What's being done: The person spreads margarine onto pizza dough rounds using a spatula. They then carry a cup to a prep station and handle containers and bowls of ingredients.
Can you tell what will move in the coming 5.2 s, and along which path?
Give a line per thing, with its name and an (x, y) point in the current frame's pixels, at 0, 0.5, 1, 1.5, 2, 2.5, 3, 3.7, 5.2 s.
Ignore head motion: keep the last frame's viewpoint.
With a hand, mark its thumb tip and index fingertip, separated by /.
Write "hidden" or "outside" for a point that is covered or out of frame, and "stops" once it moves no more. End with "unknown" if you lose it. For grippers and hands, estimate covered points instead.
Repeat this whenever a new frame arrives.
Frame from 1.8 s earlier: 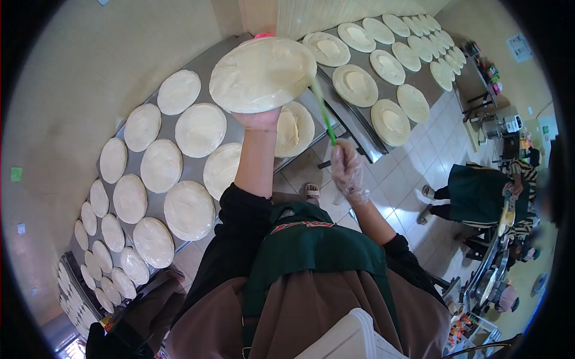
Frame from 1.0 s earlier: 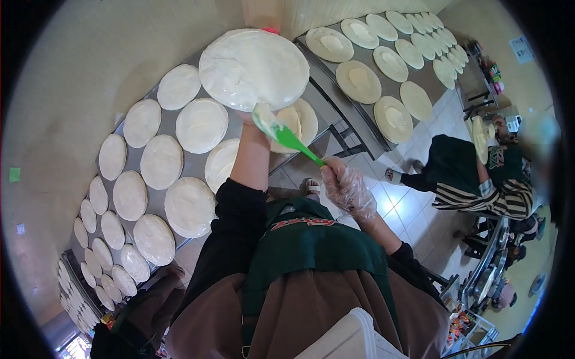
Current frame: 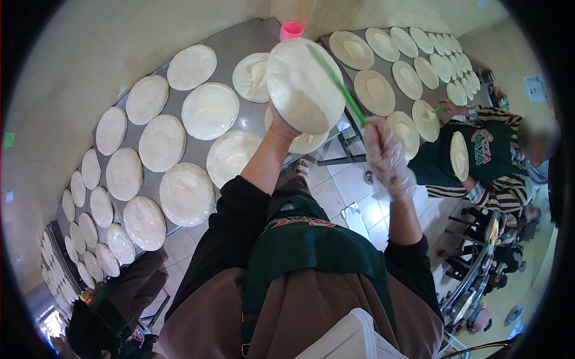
green spatula: (340, 85) (325, 84) (338, 102) (377, 80) (380, 90) (374, 83) (364, 79) (369, 84) (282, 143)
pizza dough round with margarine: (305, 85) (326, 92) (335, 90) (288, 73) (247, 41) (246, 35) stops
pizza dough round with margarine: (253, 77) (253, 77) (253, 77) (253, 77) (253, 77) (253, 77) (253, 77) (297, 24) (274, 134)
left hand: (270, 81)/(300, 66) (295, 82)/(323, 74) (305, 77)/(332, 72) (260, 71)/(281, 56) (225, 45)/(233, 30) (223, 45)/(227, 38) (217, 45)/(226, 46) (251, 54)/(250, 52) (227, 100)/(254, 83)
right hand: (367, 130)/(367, 127) (375, 102)/(380, 100) (386, 112)/(389, 109) (401, 114)/(396, 119) (396, 114)/(391, 121) (389, 101)/(385, 109) (380, 97)/(376, 105) (381, 104)/(375, 112) (325, 160)/(329, 158)

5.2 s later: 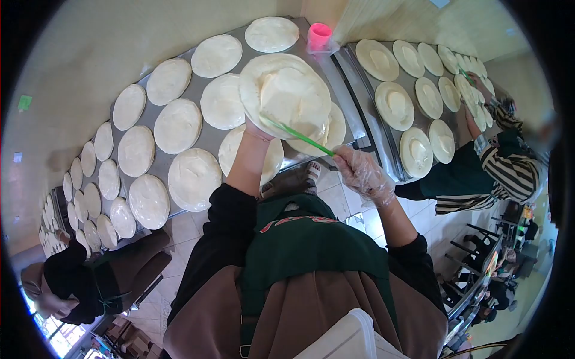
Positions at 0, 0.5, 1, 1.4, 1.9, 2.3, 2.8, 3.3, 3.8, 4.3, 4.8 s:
green spatula: (296, 135) (308, 121) (318, 117) (331, 109) (334, 121) (342, 124) (320, 120) (317, 116) (324, 103) (336, 100) (358, 99)
pizza dough round with margarine: (285, 95) (283, 87) (282, 82) (286, 80) (286, 83) (294, 89) (297, 89) (306, 92) (312, 97) stops
left hand: (248, 86)/(276, 74) (249, 77)/(273, 64) (253, 78)/(281, 62) (252, 82)/(277, 62) (250, 89)/(278, 68) (263, 96)/(288, 77) (268, 93)/(293, 75) (270, 91)/(296, 72) (270, 93)/(302, 77) (279, 97)/(303, 83) (274, 97)/(300, 82)
right hand: (336, 157)/(340, 156) (343, 152)/(346, 150) (346, 151)/(349, 151) (350, 149)/(351, 150) (351, 160)/(353, 158) (355, 165)/(356, 162) (344, 165)/(343, 163) (339, 155)/(342, 153) (341, 148)/(344, 149) (352, 145)/(356, 147) (368, 142)/(369, 143)

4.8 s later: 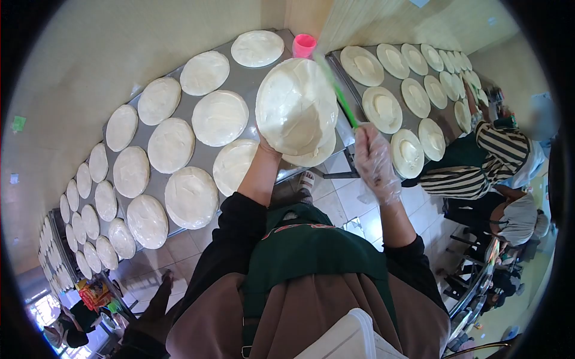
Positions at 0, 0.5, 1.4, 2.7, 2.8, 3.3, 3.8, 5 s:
green spatula: (340, 94) (300, 113) (295, 137) (312, 137) (302, 156) (312, 157) (314, 156) (357, 138)
pizza dough round with margarine: (296, 106) (301, 116) (306, 114) (322, 121) (322, 122) (310, 110) (292, 97) (281, 92)
left hand: (260, 104)/(284, 87) (270, 105)/(293, 94) (279, 104)/(302, 94) (290, 103)/(318, 96) (295, 107)/(315, 98) (276, 92)/(305, 80) (263, 92)/(288, 76) (251, 93)/(284, 75)
right hand: (354, 135)/(356, 136) (344, 143)/(347, 145) (336, 167)/(337, 165) (354, 167)/(357, 166) (351, 175)/(354, 173) (356, 179)/(355, 175) (352, 181)/(353, 180) (361, 172)/(351, 180)

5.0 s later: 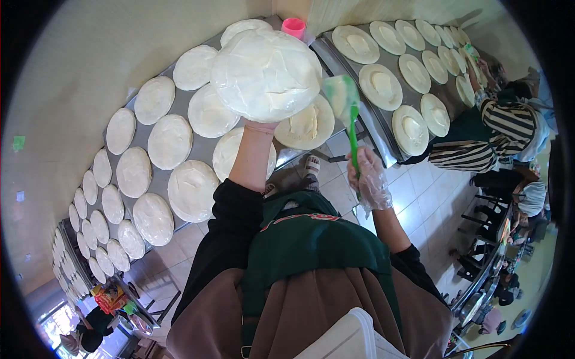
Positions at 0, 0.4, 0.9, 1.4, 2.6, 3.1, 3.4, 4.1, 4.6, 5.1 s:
green spatula: (351, 115) (310, 135) (304, 137) (310, 137) (341, 100) (362, 85) (357, 83) (318, 81) (333, 95) (319, 95)
pizza dough round with margarine: (267, 75) (267, 75) (277, 77) (278, 77) (277, 72) (275, 71) (280, 80) (301, 112) (303, 114) (304, 117)
left hand: (236, 80)/(267, 58) (232, 77)/(262, 54) (242, 79)/(270, 59) (242, 77)/(272, 58) (241, 68)/(264, 53) (244, 71)/(268, 58) (252, 72)/(275, 60) (280, 97)/(299, 91) (273, 96)/(302, 93) (273, 97)/(303, 95)
right hand: (359, 149)/(349, 159) (345, 165)/(347, 162) (345, 164)/(347, 161) (348, 166)/(349, 163) (372, 137)/(373, 135) (380, 126)/(377, 128) (374, 128)/(369, 134) (353, 122)/(354, 119) (359, 128)/(361, 130) (353, 130)/(354, 131)

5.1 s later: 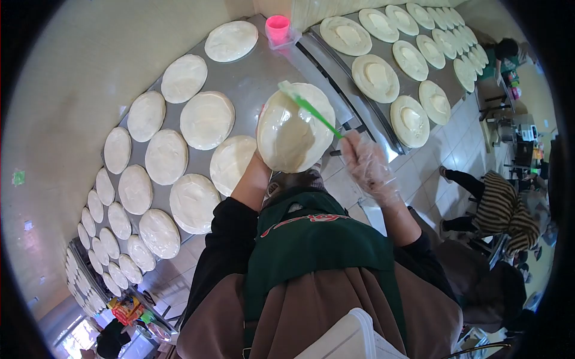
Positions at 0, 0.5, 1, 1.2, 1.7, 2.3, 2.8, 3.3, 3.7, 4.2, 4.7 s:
green spatula: (307, 107) (328, 114) (339, 111) (319, 115) (323, 104) (309, 92) (299, 125) (323, 105) (285, 125) (297, 125) (268, 125)
pizza dough round with margarine: (296, 127) (294, 118) (297, 110) (300, 109) (300, 109) (303, 109) (301, 110) (269, 96) (275, 89) (271, 83) (275, 86)
left hand: (261, 109)/(292, 104) (274, 110)/(291, 99) (272, 102)/(293, 89) (271, 103)/(291, 88) (269, 103)/(289, 87) (270, 97)/(294, 81) (272, 92)/(301, 83) (240, 93)/(257, 78) (246, 91)/(265, 70) (243, 88)/(262, 67) (248, 88)/(269, 68)
right hand: (347, 143)/(348, 143) (348, 149)/(349, 146) (351, 142)/(351, 141) (340, 152)/(341, 150) (340, 138)/(339, 137) (343, 127)/(345, 127) (349, 135)/(350, 132) (355, 136)/(354, 135) (324, 152)/(323, 150) (332, 151)/(334, 151) (312, 146)/(314, 145)

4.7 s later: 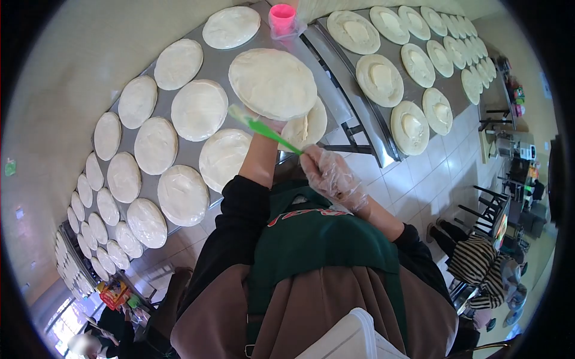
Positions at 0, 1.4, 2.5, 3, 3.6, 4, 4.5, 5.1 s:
green spatula: (262, 129) (347, 85) (361, 144) (385, 136) (378, 159) (362, 162) (348, 175) (376, 150)
pizza dough round with margarine: (273, 84) (254, 69) (256, 90) stops
pizza dough round with margarine: (304, 126) (304, 126) (300, 137) (349, 154) (356, 136) (351, 129) (331, 126) (340, 137)
left hand: (244, 84)/(268, 63) (223, 96)/(237, 87) (263, 117)/(288, 110) (294, 131)/(321, 118) (301, 113)/(331, 95) (297, 112)/(326, 91) (285, 121)/(305, 93) (288, 130)/(312, 100)
right hand: (307, 156)/(309, 154) (365, 123)/(358, 130) (368, 189)/(360, 191) (405, 170)/(408, 170) (408, 181)/(408, 178) (397, 186)/(398, 182) (385, 199)/(388, 196) (392, 188)/(392, 185)

